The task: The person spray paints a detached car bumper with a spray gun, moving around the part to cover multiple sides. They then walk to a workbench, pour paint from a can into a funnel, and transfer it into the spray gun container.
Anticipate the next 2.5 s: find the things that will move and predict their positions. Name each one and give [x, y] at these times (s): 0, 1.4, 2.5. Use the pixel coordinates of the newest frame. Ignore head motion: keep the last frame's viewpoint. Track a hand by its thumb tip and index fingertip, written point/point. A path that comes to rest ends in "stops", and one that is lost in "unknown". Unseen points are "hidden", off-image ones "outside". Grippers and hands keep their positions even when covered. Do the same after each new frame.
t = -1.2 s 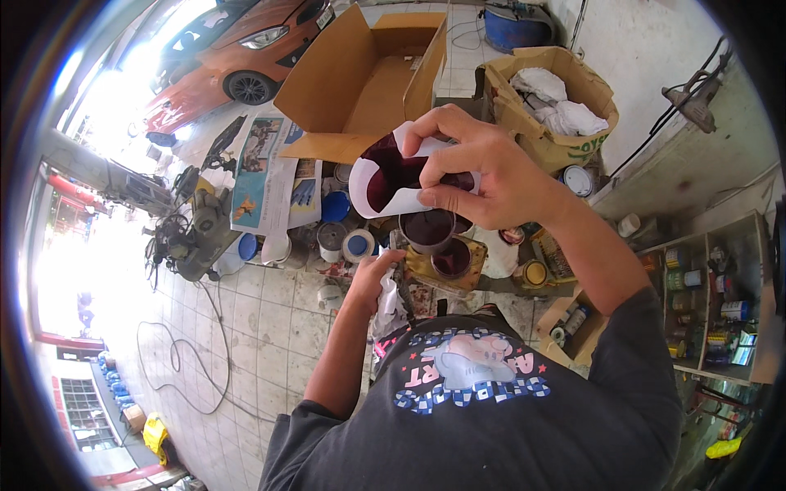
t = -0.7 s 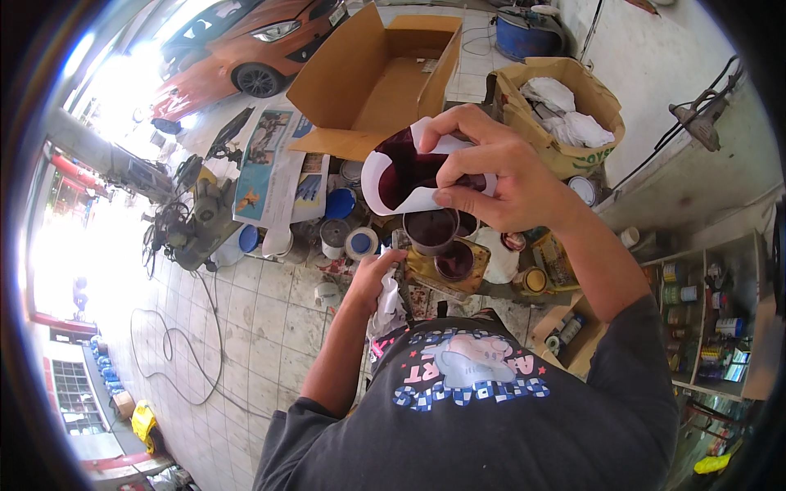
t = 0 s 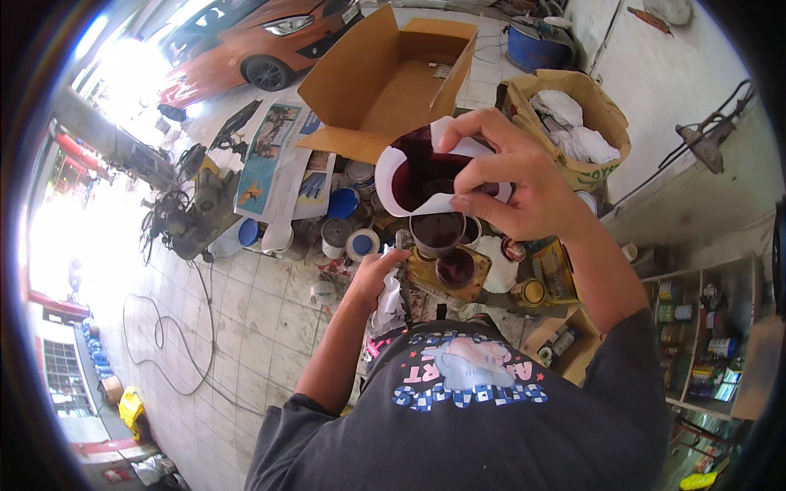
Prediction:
white paper paint funnel: [430, 172] [439, 181] [441, 157]
spray gun with metal paint cup: [432, 233] [439, 229] [443, 221]
left hand: [402, 253]/[409, 260] [410, 245]/[415, 256] [412, 241]/[416, 251]
right hand: [459, 205]/[472, 195] [465, 207]/[471, 197] [467, 182]/[476, 173]

